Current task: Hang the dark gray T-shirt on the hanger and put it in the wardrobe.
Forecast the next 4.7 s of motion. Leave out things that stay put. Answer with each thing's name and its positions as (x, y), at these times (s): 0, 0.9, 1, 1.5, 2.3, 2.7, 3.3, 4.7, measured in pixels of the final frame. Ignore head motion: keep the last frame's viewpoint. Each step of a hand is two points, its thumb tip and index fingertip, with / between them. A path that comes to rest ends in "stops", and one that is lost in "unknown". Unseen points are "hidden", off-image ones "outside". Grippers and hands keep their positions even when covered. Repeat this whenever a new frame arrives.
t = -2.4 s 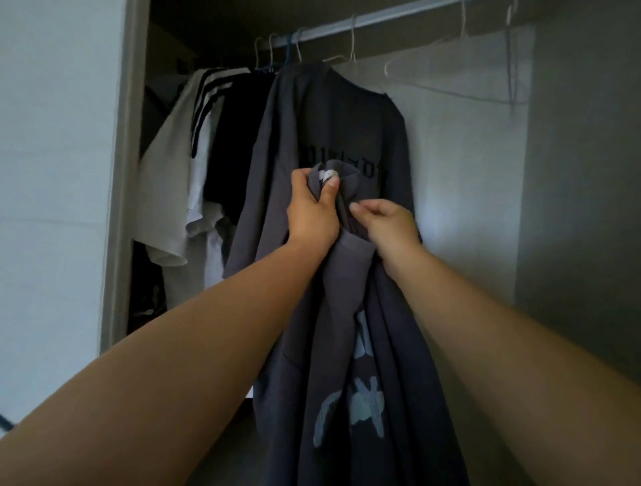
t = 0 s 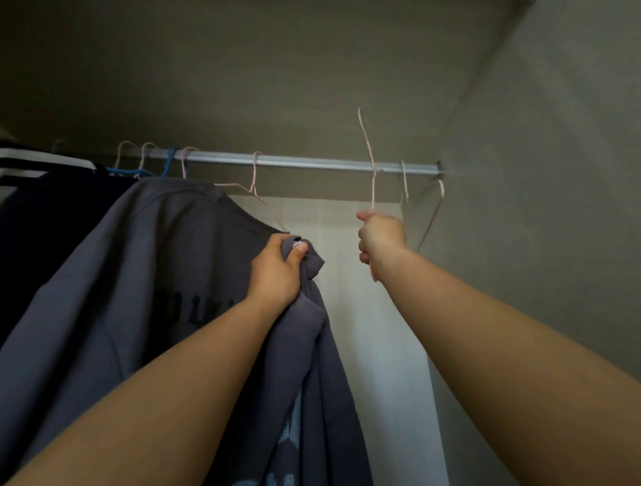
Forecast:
dark gray T-shirt with blue lettering: (301, 386) outside hidden outside hidden hidden hidden hidden
pink wire hanger: (374, 205) outside outside outside outside outside outside outside
left hand: (299, 239)/(295, 236) outside outside outside outside outside outside outside
right hand: (367, 219)/(353, 211) outside outside outside outside outside outside outside

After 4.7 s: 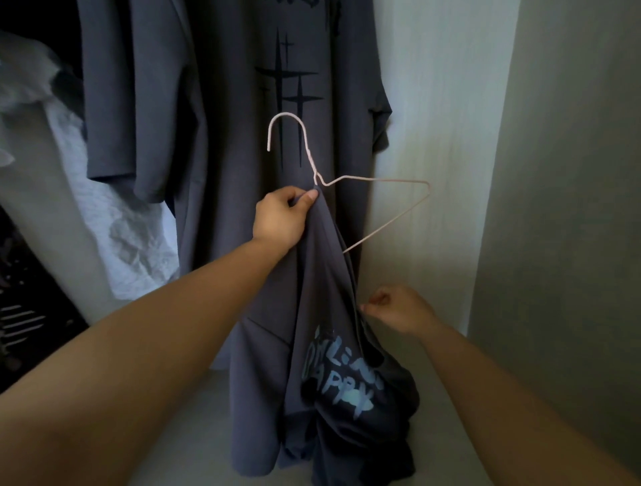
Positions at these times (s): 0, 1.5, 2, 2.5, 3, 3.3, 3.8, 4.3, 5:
dark gray T-shirt with blue lettering: (316, 351) (317, 361) (330, 368) (343, 362) (355, 358) (354, 354) (357, 350) (412, 326) (446, 281)
pink wire hanger: (325, 205) (314, 250) (351, 268) (348, 252) (371, 232) (354, 217) (368, 206) (422, 153) (475, 64)
left hand: (311, 189)/(311, 202) (293, 230)/(297, 231) (339, 246)/(337, 247) (303, 224)/(307, 239) (311, 217)/(310, 233) (289, 212)/(293, 223) (304, 194)/(311, 203) (357, 144)/(361, 154) (511, 236)/(469, 199)
right hand: (359, 304)/(370, 308) (437, 278)/(439, 285) (387, 238)/(384, 243) (364, 234)/(362, 238) (393, 212)/(392, 220) (429, 232)/(427, 241) (437, 222)/(445, 242) (484, 199)/(457, 191) (503, 76)/(506, 85)

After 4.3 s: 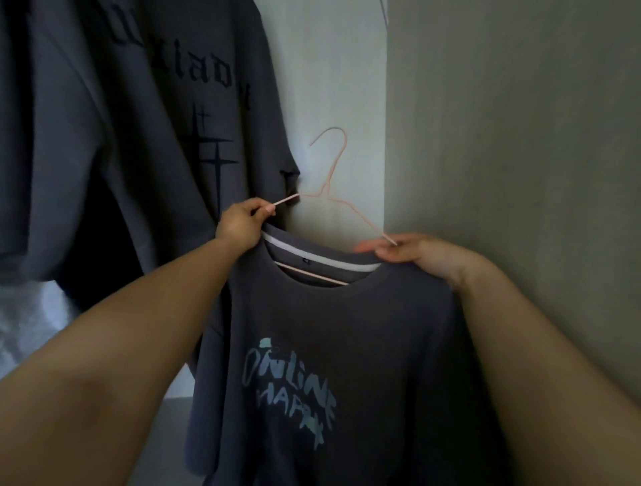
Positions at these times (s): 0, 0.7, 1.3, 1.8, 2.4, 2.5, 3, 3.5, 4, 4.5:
dark gray T-shirt with blue lettering: (330, 371) (355, 324) (303, 276) (267, 158) (269, 77) (266, 76) (254, 95) (229, 92) (241, 159) (243, 191)
pink wire hanger: (322, 220) (355, 155) (283, 65) outside outside outside outside outside outside hidden
left hand: (269, 206)/(274, 214) (392, 287)/(365, 253) (327, 193)/(265, 161) (286, 115)/(264, 73) (257, 10)/outside (256, 2)/outside (229, 16)/outside (201, 11)/outside (258, 55)/outside (88, 298)/(56, 218)
right hand: (373, 255)/(353, 249) (376, 163)/(380, 167) (294, 88)/(296, 99) outside/(271, 1) outside outside outside outside outside (177, 271)/(194, 210)

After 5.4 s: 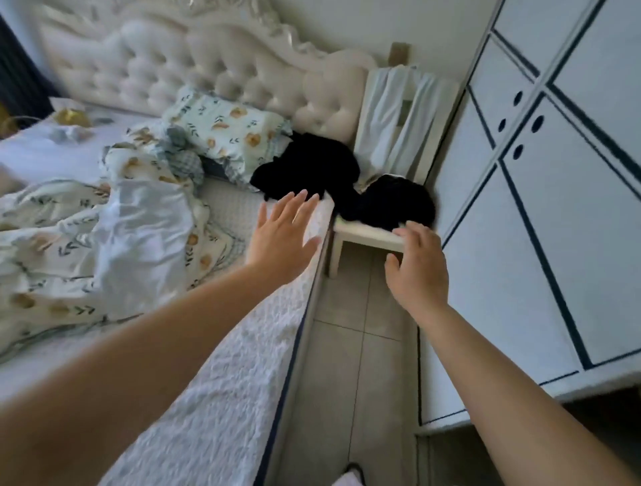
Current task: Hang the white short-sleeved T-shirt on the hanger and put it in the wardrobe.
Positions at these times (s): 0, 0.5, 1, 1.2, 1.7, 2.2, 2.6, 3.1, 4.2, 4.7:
white T-shirt with red lettering: (143, 246) (143, 246) (143, 246) (143, 246) (143, 246) (143, 246) (141, 243) (142, 246) (160, 245) (172, 257)
left hand: (319, 230)/(314, 187) (199, 294)/(175, 270) (154, 299)/(131, 289) (148, 290)/(127, 286) (160, 253)/(147, 258) (166, 246)/(153, 246) (162, 254)/(156, 250) (156, 252)/(158, 255) (178, 239)/(179, 238) (221, 263)/(226, 264)
right hand: (391, 253)/(397, 229) (260, 266)/(254, 257) (209, 263)/(206, 262) (200, 258)/(198, 259) (182, 238)/(180, 242) (184, 231)/(182, 235) (182, 231)/(179, 236) (181, 235)/(178, 239) (188, 230)/(188, 230) (211, 230)/(202, 233)

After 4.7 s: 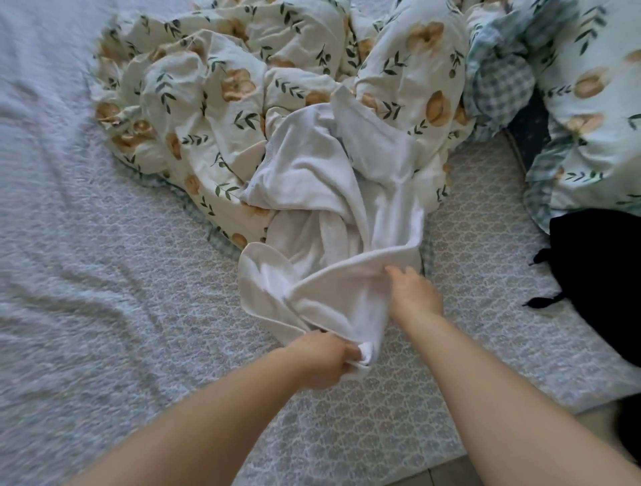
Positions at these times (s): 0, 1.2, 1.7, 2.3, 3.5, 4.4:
white T-shirt with red lettering: (335, 230) (332, 261) (322, 284) (322, 311) (315, 343) (311, 353)
left hand: (349, 362)/(359, 357) (320, 215)/(302, 228) (328, 306)/(325, 294) (318, 267)/(312, 213) (552, 420)/(576, 183) (413, 180)/(416, 194)
right hand: (401, 280)/(389, 262) (352, 316)/(358, 319) (329, 248)/(351, 243) (344, 241)/(343, 238) (554, 325)/(580, 392) (449, 368)/(422, 323)

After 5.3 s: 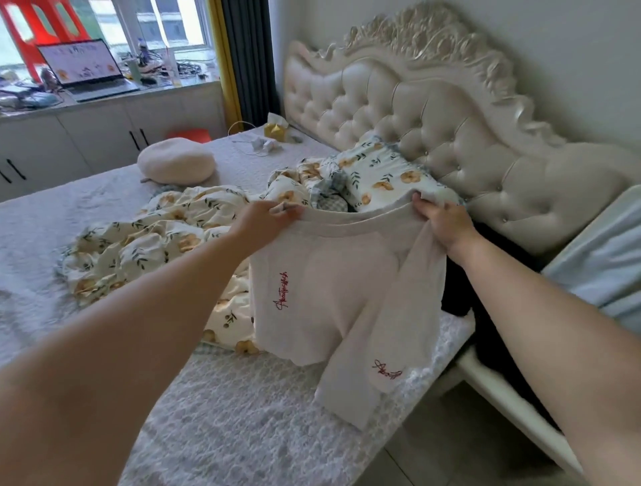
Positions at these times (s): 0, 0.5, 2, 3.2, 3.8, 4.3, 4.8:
white T-shirt with red lettering: (346, 296) (361, 386) hidden hidden hidden hidden hidden
left hand: (304, 204)/(291, 220) (355, 217)/(350, 253) unknown
right hand: (408, 192)/(410, 202) (512, 278)/(508, 292) unknown

